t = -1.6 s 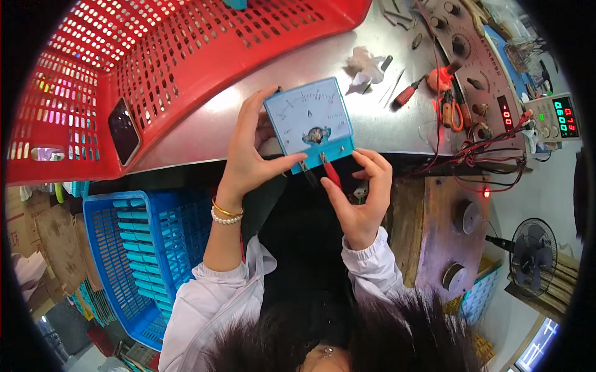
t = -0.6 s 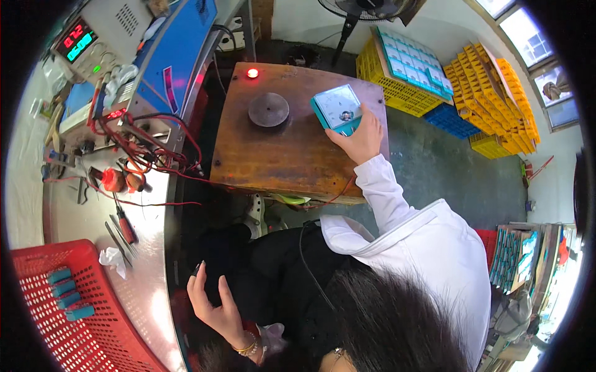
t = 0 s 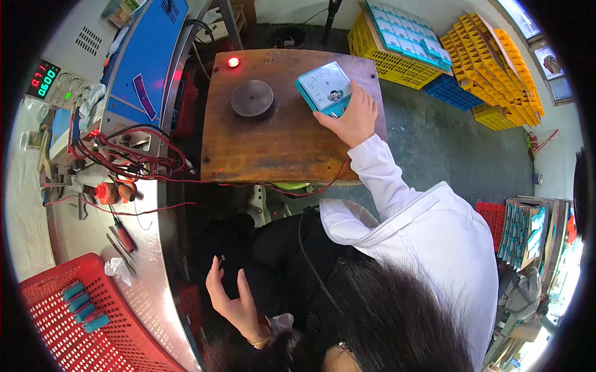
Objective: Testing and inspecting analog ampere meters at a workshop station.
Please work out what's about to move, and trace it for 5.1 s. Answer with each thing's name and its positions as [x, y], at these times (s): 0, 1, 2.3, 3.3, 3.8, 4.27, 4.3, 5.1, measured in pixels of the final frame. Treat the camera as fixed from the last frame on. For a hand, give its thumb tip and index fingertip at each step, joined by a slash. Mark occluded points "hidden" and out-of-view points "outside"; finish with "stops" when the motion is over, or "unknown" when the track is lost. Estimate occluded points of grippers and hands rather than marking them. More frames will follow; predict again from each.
teal analog ammeter: [326, 89] [288, 108] [153, 333] [184, 365] [182, 364] [166, 352] [165, 352] outside
red alligator clip lead: hidden hidden [182, 326] [196, 349] [195, 349] [165, 305] [165, 300] [156, 285]
black alligator clip lead: hidden hidden [184, 341] [207, 363] [206, 362] [187, 350] [184, 349] hidden
left hand: [238, 272]/[215, 258] [209, 298]/[183, 291] [168, 330]/[138, 345] [199, 363]/outside [196, 362]/outside [180, 350]/[165, 361] [178, 350]/[164, 361] outside
right hand: [317, 114]/[353, 82] [282, 133]/[303, 94] [183, 325]/[166, 308] [202, 350]/[193, 350] [198, 349]/[189, 350] [179, 309]/[172, 307] [175, 303]/[169, 300] [157, 288]/[161, 287]

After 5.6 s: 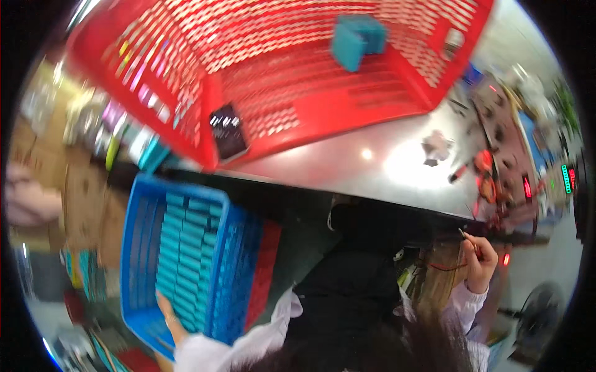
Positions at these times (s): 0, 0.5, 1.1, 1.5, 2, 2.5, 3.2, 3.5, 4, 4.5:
teal analog ammeter: [347, 46] [347, 46] [357, 60] [381, 166] [409, 196] [407, 198] [419, 192] [420, 194] [492, 288] [494, 341]
red alligator clip lead: [470, 242] [424, 252] [435, 256] [431, 251] [409, 245] [425, 243] [430, 226] [437, 228] hidden hidden
black alligator clip lead: hidden [416, 247] [430, 252] [424, 245] [403, 233] [406, 233] [423, 224] [423, 229] hidden hidden
left hand: [156, 286]/[159, 282] [236, 147]/[228, 134] [384, 47]/[355, 25] [395, 176]/[373, 126] [406, 215]/[401, 163] [408, 219]/[401, 170] [423, 211]/[416, 166] [424, 213]/[417, 164] [459, 292]/[480, 249] [466, 316]/[485, 304]
right hand: [467, 243]/[466, 236] [413, 252]/[417, 246] [427, 256]/[432, 251] [419, 249]/[427, 245] [405, 239]/[411, 237] [419, 245]/[429, 243] [433, 234]/[447, 223] [429, 232]/[460, 211] [482, 300]/[509, 303] [489, 339]/[494, 356]

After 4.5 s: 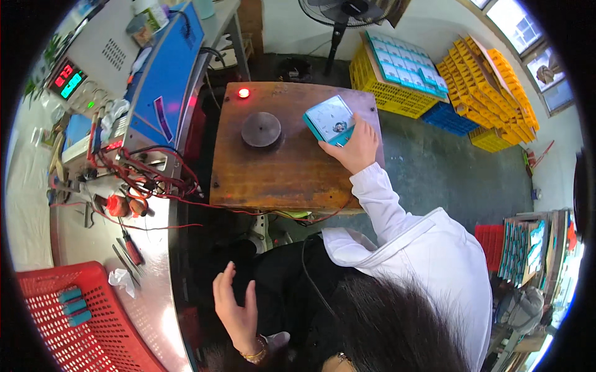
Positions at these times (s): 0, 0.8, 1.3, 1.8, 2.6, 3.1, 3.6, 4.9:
teal analog ammeter: [331, 122] [326, 126] [322, 127] [294, 146] [148, 352] [147, 350] [149, 355] [321, 120]
left hand: [251, 285]/[231, 264] [267, 285]/[251, 265] [262, 289]/[244, 269] [210, 319]/[185, 307] [165, 352]/[133, 361] [164, 351]/[135, 356] [164, 355]/[134, 357] [263, 288]/[243, 269]
right hand: [322, 144]/[356, 115] [320, 146]/[351, 118] [318, 149]/[348, 116] [285, 170]/[310, 136] [173, 348]/[147, 332] [175, 346]/[147, 330] [181, 354]/[149, 334] [315, 144]/[347, 109]

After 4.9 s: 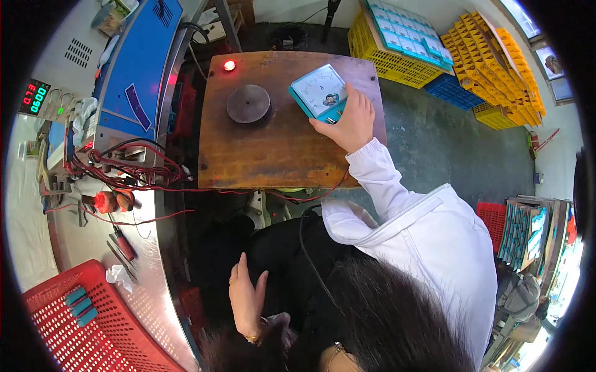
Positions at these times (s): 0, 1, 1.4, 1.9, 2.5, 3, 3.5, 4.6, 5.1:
teal analog ammeter: [320, 95] [307, 101] [285, 111] [151, 319] [145, 343] [147, 343] [186, 189] [145, 331] [147, 336]
left hand: [263, 273]/[242, 254] [251, 274]/[228, 252] [225, 291]/[201, 273] [176, 338]/[141, 349] [161, 342]/[132, 353] [163, 342]/[135, 352] [193, 310]/[156, 311] [163, 331]/[131, 343] [164, 336]/[137, 344]
right hand: [314, 120]/[349, 84] [306, 130]/[332, 85] [284, 139]/[306, 97] [180, 333]/[140, 304] [177, 335]/[155, 320] [174, 341]/[149, 325] [197, 226]/[198, 171] [171, 335]/[133, 315] [175, 329]/[158, 313]

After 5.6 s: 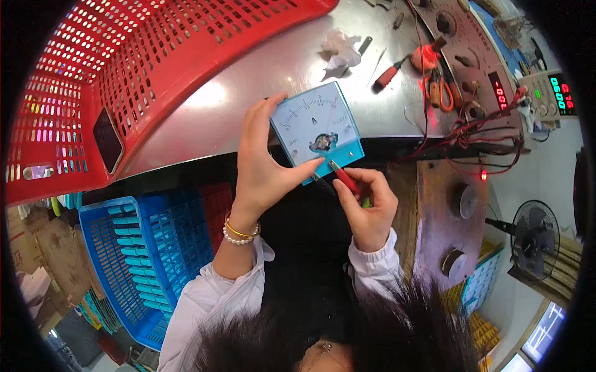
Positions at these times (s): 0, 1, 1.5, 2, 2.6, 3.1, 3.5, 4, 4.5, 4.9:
teal analog ammeter: [317, 131] [497, 215] [485, 211] [314, 132] [297, 126] [284, 124] [245, 133] [77, 255] [126, 324] hidden
red alligator clip lead: [345, 178] hidden hidden [330, 186] [314, 174] [305, 172] [289, 184] hidden hidden hidden
black alligator clip lead: [324, 185] hidden hidden hidden [294, 178] [283, 177] [250, 195] hidden hidden hidden
left hand: [314, 162]/[280, 95] [401, 215]/[410, 172] [364, 210]/[373, 173] [306, 162]/[264, 86] [297, 156]/[257, 82] [285, 154]/[242, 81] [252, 162]/[210, 98] [88, 263]/[63, 266] [118, 322]/[120, 333] [129, 308]/[132, 311]
right hand: [336, 185]/[347, 175] [483, 208]/[497, 232] [464, 205]/[489, 226] [313, 185]/[368, 133] [310, 184]/[353, 146] [300, 182]/[313, 168] [291, 190]/[299, 184] [272, 213]/[278, 204] [292, 201]/[294, 193] [283, 217]/[282, 209]

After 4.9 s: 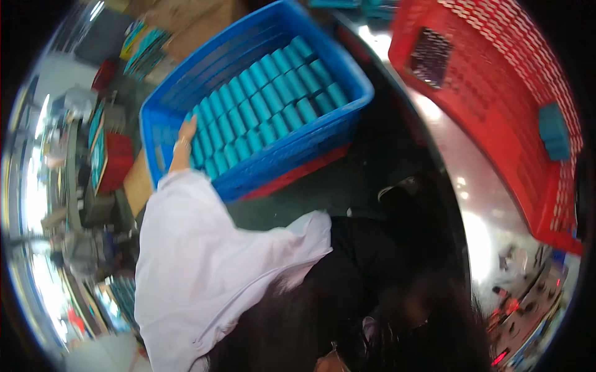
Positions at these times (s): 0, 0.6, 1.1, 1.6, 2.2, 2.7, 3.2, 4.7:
teal analog ammeter: [552, 126] [552, 126] [552, 126] [532, 113] [532, 119] [515, 132] [500, 148] [479, 248]
teal analog ammeter: [554, 141] [554, 141] [554, 141] [538, 132] [539, 139] [533, 161] [544, 189] [544, 189]
teal analog ammeter: [557, 151] [557, 151] [557, 151] [545, 142] [551, 152] [548, 177] [554, 187] hidden
red alligator clip lead: hidden [443, 306] [430, 306] [423, 298] [412, 311] [417, 304] [426, 301] [464, 293]
black alligator clip lead: hidden [444, 298] [432, 300] [425, 291] [414, 305] [418, 298] [427, 293] [462, 275]
left hand: [197, 114]/[191, 116] [533, 137]/[549, 129] [572, 157]/[569, 137] [561, 150]/[565, 134] [563, 167]/[565, 137] [554, 171]/[555, 134] [506, 172]/[513, 133] [470, 262]/[504, 230]
right hand: [410, 280]/[416, 278] [440, 298]/[447, 299] [429, 303]/[432, 304] [420, 293]/[424, 294] [410, 305]/[416, 306] [413, 299]/[421, 299] [421, 297]/[428, 297] [459, 290]/[463, 296]

